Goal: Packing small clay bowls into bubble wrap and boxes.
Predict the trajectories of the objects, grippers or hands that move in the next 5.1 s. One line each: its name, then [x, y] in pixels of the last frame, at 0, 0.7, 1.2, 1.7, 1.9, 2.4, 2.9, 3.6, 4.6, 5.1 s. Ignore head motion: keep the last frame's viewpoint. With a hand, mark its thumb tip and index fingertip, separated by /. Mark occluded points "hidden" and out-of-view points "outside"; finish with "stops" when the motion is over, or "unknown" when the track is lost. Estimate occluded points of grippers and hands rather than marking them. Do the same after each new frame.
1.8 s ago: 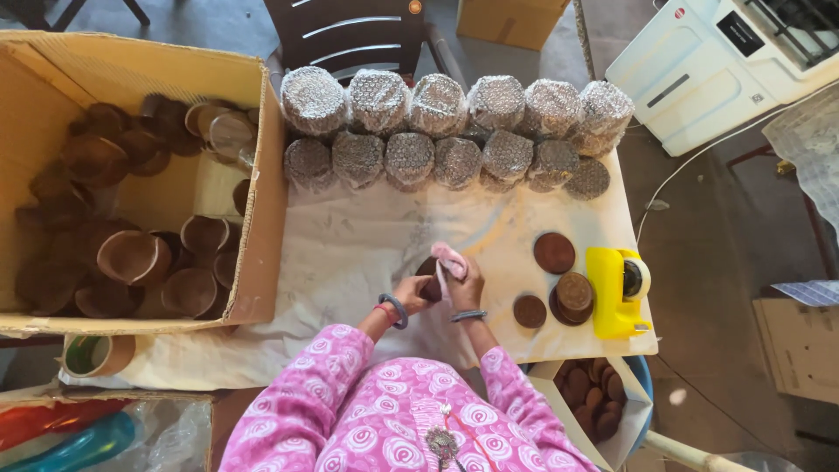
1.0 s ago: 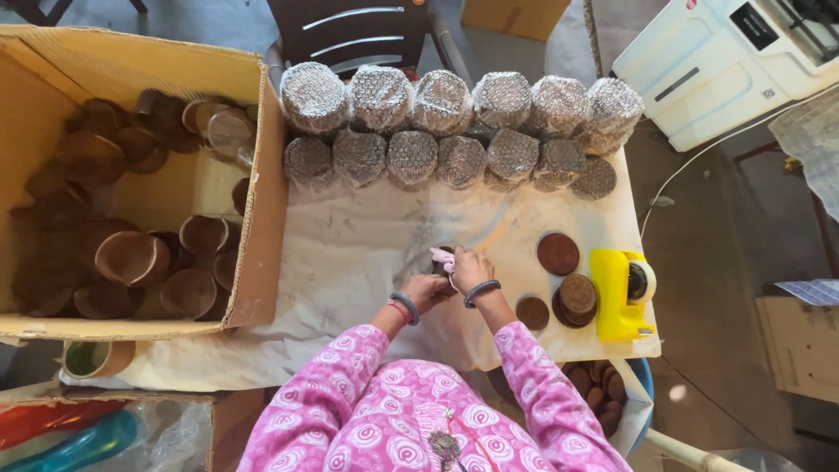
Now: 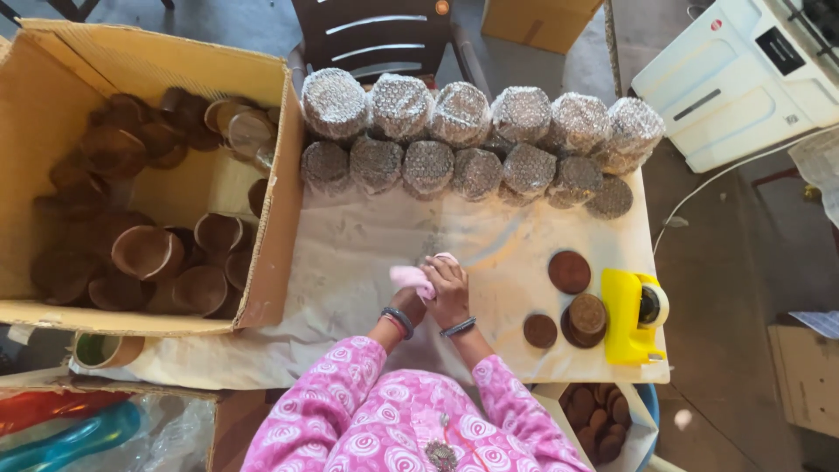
small brown clay bowl: [434, 269] [447, 290] [431, 274] [420, 291] [442, 270] [444, 265] [439, 284] [424, 267] [438, 271] [423, 264]
pink cloth: [414, 278] [467, 286] [477, 267] [432, 279] [461, 259] [452, 271] [451, 258] [432, 274] [431, 275] [477, 259]
left hand: [428, 295]/[437, 286] [422, 283]/[428, 261] [404, 247]/[438, 243] [418, 257]/[441, 264] [432, 264]/[446, 250] [429, 260]/[437, 242] [431, 257]/[435, 233] [418, 253]/[435, 238] [421, 247]/[447, 245] [404, 245]/[427, 240]
right hand: [420, 287]/[421, 267] [465, 273]/[462, 266] [484, 265]/[486, 253] [438, 296]/[429, 272] [454, 276]/[453, 267] [440, 281]/[445, 264] [450, 282]/[443, 268] [429, 293]/[432, 271] [438, 279]/[434, 264] [468, 271]/[472, 255]

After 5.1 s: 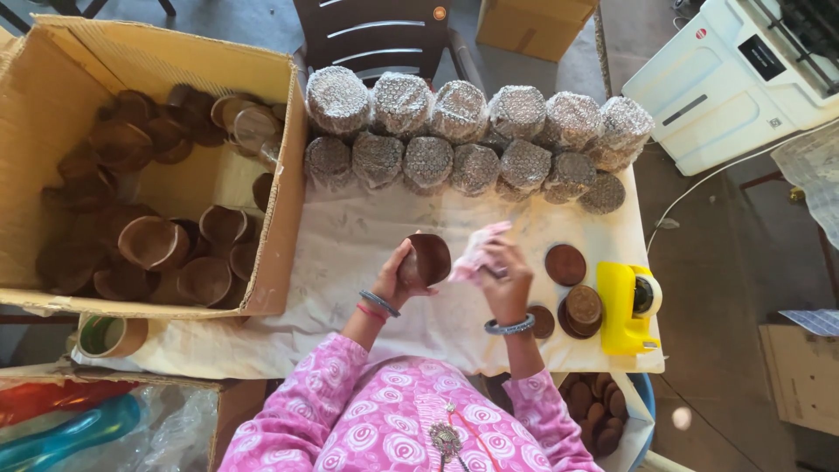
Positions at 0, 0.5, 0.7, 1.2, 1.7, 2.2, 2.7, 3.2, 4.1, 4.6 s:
small brown clay bowl: [425, 261] [437, 277] [441, 280] [423, 275] [438, 270] [429, 257] [432, 260] [434, 257] [434, 266] [443, 265]
pink cloth: [477, 254] [452, 260] [459, 268] [469, 268] [464, 280] [460, 291] [458, 265] [467, 269] [461, 291] [435, 282]
left hand: [406, 241]/[428, 237] [440, 271]/[439, 239] [441, 276]/[437, 237] [419, 250]/[426, 231] [446, 281]/[434, 232] [401, 244]/[419, 218] [410, 242]/[423, 234] [411, 246]/[427, 239] [418, 253]/[434, 238] [425, 250]/[444, 240]
right hand: [469, 266]/[473, 250] [447, 264]/[451, 247] [456, 268]/[459, 257] [467, 277]/[473, 255] [432, 301]/[424, 289] [475, 281]/[469, 265] [459, 286]/[464, 252] [467, 284]/[473, 261] [459, 283]/[465, 274] [440, 292]/[431, 267]

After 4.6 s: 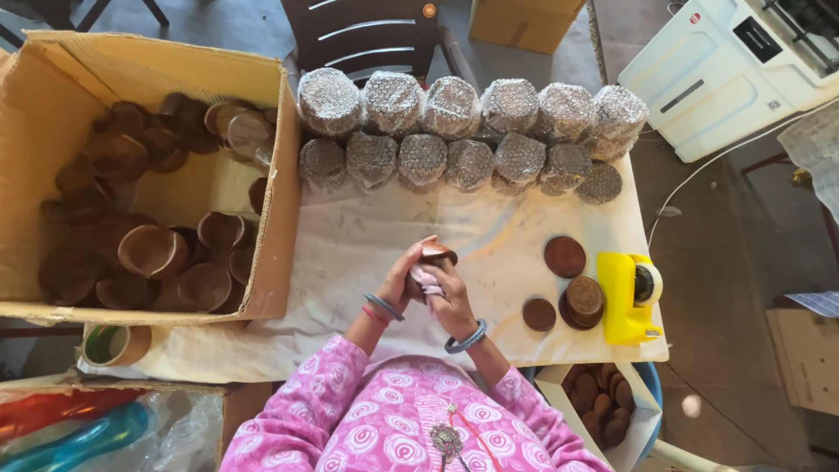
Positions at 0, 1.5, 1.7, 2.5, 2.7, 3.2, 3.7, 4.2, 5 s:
small brown clay bowl: [434, 262] [417, 268] [419, 263] [428, 264] [431, 259] [453, 260] [444, 252] [440, 257] [433, 245]
pink cloth: [426, 279] [450, 297] [457, 297] [434, 242] [427, 240] [460, 292] [473, 300] [454, 259] [443, 240]
left hand: [415, 248]/[435, 237] [399, 242]/[422, 233] [395, 247]/[420, 227] [426, 251]/[433, 238] [428, 250]/[426, 229] [432, 249]/[434, 239] [442, 253]/[444, 247] [443, 263]/[446, 255] [434, 244]/[439, 243]
right hand: [432, 289]/[421, 264] [458, 289]/[447, 276] [468, 280]/[459, 274] [440, 271]/[434, 255] [435, 286]/[430, 269] [464, 270]/[465, 258] [478, 287]/[481, 270] [446, 271]/[451, 253] [436, 250]/[442, 238]

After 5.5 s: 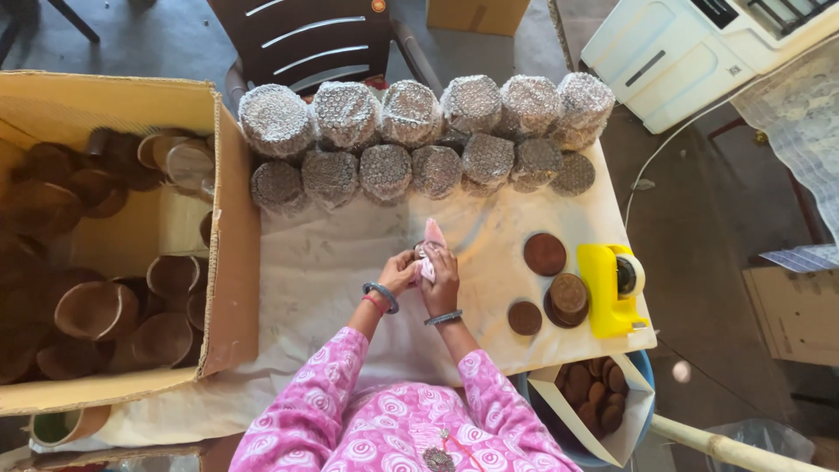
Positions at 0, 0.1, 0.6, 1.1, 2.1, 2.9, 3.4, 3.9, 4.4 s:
small brown clay bowl: [422, 257] [420, 261] [419, 266] [416, 269] [424, 293] [418, 277] [421, 276] [408, 282] [408, 275]
pink cloth: [429, 252] [428, 255] [434, 273] [414, 273] [442, 279] [428, 267] [450, 282] [404, 259] [411, 268]
left hand: [421, 259]/[426, 255] [419, 268]/[425, 264] [427, 293]/[421, 286] [422, 299]/[427, 292] [438, 302]/[443, 282] [425, 297]/[427, 287] [425, 304]/[419, 290] [420, 303]/[416, 299] [418, 304]/[419, 297]
right hand: [424, 265]/[426, 244] [425, 260]/[427, 243] [442, 276]/[436, 259] [411, 285]/[413, 263] [449, 270]/[450, 268] [425, 261]/[423, 247] [450, 271]/[450, 261] [406, 271]/[402, 252] [403, 273]/[404, 249]

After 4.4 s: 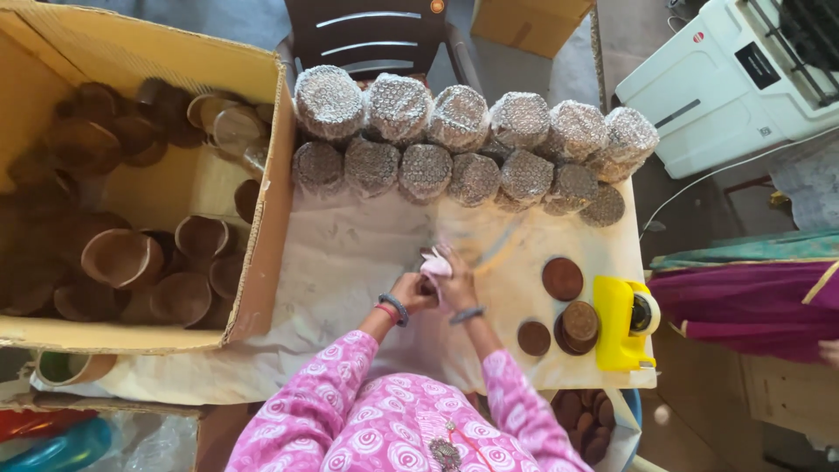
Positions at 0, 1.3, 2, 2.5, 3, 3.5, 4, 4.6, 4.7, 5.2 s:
pink cloth: [437, 265] [436, 258] [469, 282] [443, 271] [426, 280] [451, 282] [479, 278] [438, 267] [450, 250] [436, 292]
left hand: [435, 301]/[436, 295] [429, 280]/[436, 274] [433, 298]/[430, 285] [429, 308]/[429, 304] [426, 290]/[429, 288] [423, 287]/[431, 266] [407, 250]/[440, 250] [423, 260]/[437, 244] [432, 269]/[436, 242] [430, 265]/[436, 240]
right hand: [428, 269]/[432, 244] [436, 254]/[441, 238] [480, 274]/[479, 262] [443, 256]/[439, 252] [429, 275]/[435, 254] [464, 265]/[456, 254] [498, 264]/[498, 252] [440, 289]/[433, 272] [445, 274]/[447, 254] [447, 271]/[443, 255]

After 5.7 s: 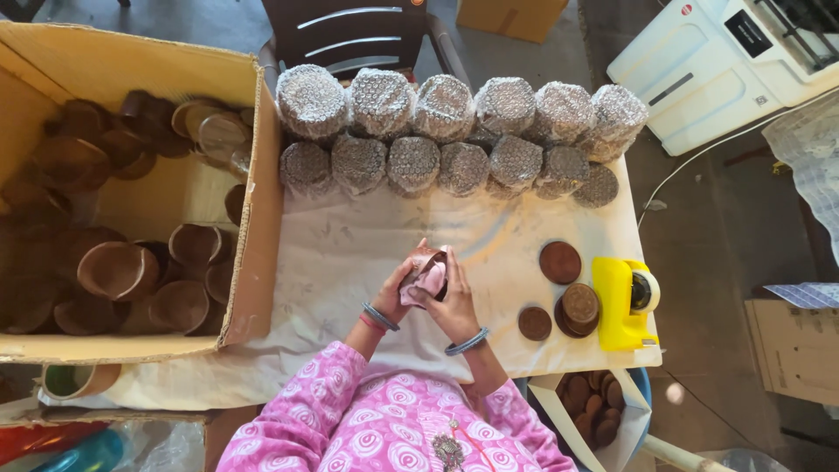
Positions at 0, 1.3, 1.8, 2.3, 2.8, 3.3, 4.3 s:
small brown clay bowl: [425, 271] [426, 272] [427, 262] [421, 271] [420, 290] [425, 295] [413, 271]
pink cloth: [426, 282] [433, 260] [430, 273] [425, 277] [436, 259] [437, 264] [460, 312]
left hand: [408, 259]/[425, 240] [418, 260]/[419, 230] [415, 251]/[432, 240] [408, 251]/[427, 244] [411, 255]/[435, 269] [417, 259]/[437, 261] [394, 252]/[407, 244]
right hand: [411, 291]/[450, 247] [434, 273]/[437, 274] [421, 280]/[425, 258] [422, 285]/[417, 270] [433, 272]/[431, 248] [432, 272]/[435, 249] [469, 315]/[464, 294]

